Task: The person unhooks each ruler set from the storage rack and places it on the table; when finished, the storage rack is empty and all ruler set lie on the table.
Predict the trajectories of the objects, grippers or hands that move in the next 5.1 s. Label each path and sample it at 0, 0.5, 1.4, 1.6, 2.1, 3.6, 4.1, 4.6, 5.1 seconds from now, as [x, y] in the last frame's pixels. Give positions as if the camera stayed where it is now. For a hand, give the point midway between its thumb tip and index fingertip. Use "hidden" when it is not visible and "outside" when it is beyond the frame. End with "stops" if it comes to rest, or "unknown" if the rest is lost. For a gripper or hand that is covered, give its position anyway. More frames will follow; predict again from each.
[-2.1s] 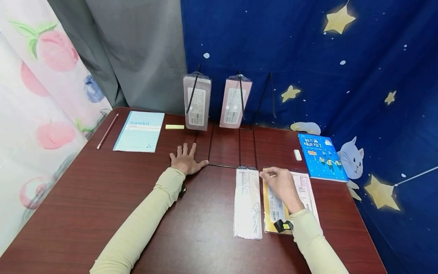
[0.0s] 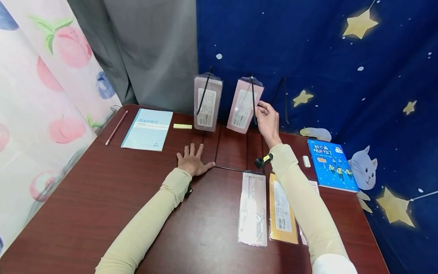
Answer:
pink ruler set: [245, 105] [243, 113] [244, 123] [245, 124] [245, 127] [245, 143] [245, 150] [245, 157] [247, 164]
right hand: [252, 104] [252, 108] [252, 114] [253, 115] [253, 119] [254, 135] [253, 140] [254, 147] [257, 155]

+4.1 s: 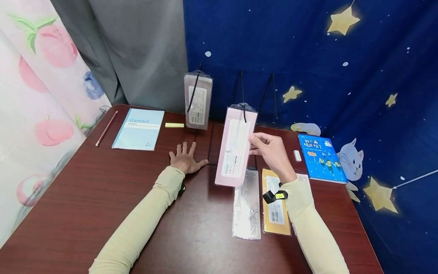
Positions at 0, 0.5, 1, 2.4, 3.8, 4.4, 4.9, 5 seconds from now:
pink ruler set: [236, 146] [237, 153] [238, 160] [219, 198] stops
right hand: [244, 136] [245, 143] [248, 150] [226, 187] [248, 154] unknown

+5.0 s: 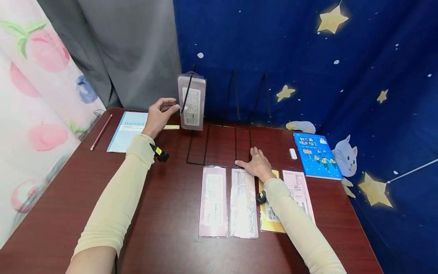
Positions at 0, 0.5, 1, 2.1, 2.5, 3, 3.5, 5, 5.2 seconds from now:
grey-purple ruler set: [192, 102] [193, 103] [192, 111] [191, 122] [191, 126] [190, 131] [189, 135] [188, 151] [188, 152]
left hand: [173, 103] [178, 103] [177, 106] [177, 118] [176, 123] [175, 127] [174, 132] [172, 149] [172, 151]

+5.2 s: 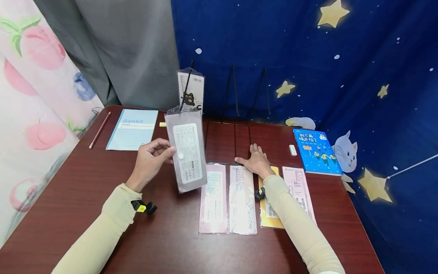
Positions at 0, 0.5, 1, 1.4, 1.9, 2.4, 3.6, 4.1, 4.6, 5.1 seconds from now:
grey-purple ruler set: [187, 150] [185, 157] [182, 184] [181, 194] [180, 199] stops
black cat ruler set: [191, 92] [191, 92] [191, 92] [191, 92] [191, 92] [191, 92] [191, 92] [191, 92] [188, 97] [189, 102]
left hand: [171, 149] [168, 155] [169, 176] [168, 183] [167, 190] [164, 173] [174, 95] [177, 92] [178, 101] [177, 106]

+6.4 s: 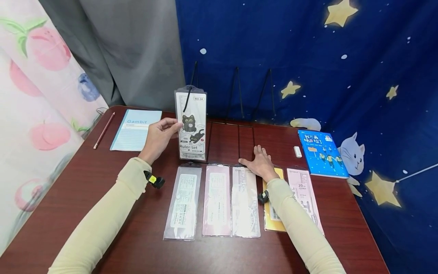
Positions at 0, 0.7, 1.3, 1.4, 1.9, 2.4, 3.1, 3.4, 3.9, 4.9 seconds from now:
black cat ruler set: [192, 125] [188, 132] [186, 140] [186, 141] [185, 147] [184, 149] [181, 156] [168, 163] [152, 185] [151, 192]
left hand: [177, 123] [174, 130] [170, 139] [170, 141] [168, 146] [166, 150] [162, 155] [151, 161] [140, 176] [138, 187]

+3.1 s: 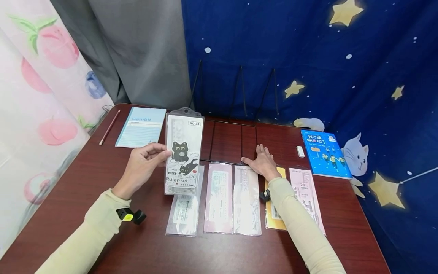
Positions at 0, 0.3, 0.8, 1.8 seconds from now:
black cat ruler set: [184, 153] [171, 160] [155, 181] [154, 188]
left hand: [166, 152] [155, 158] [144, 173] [142, 183]

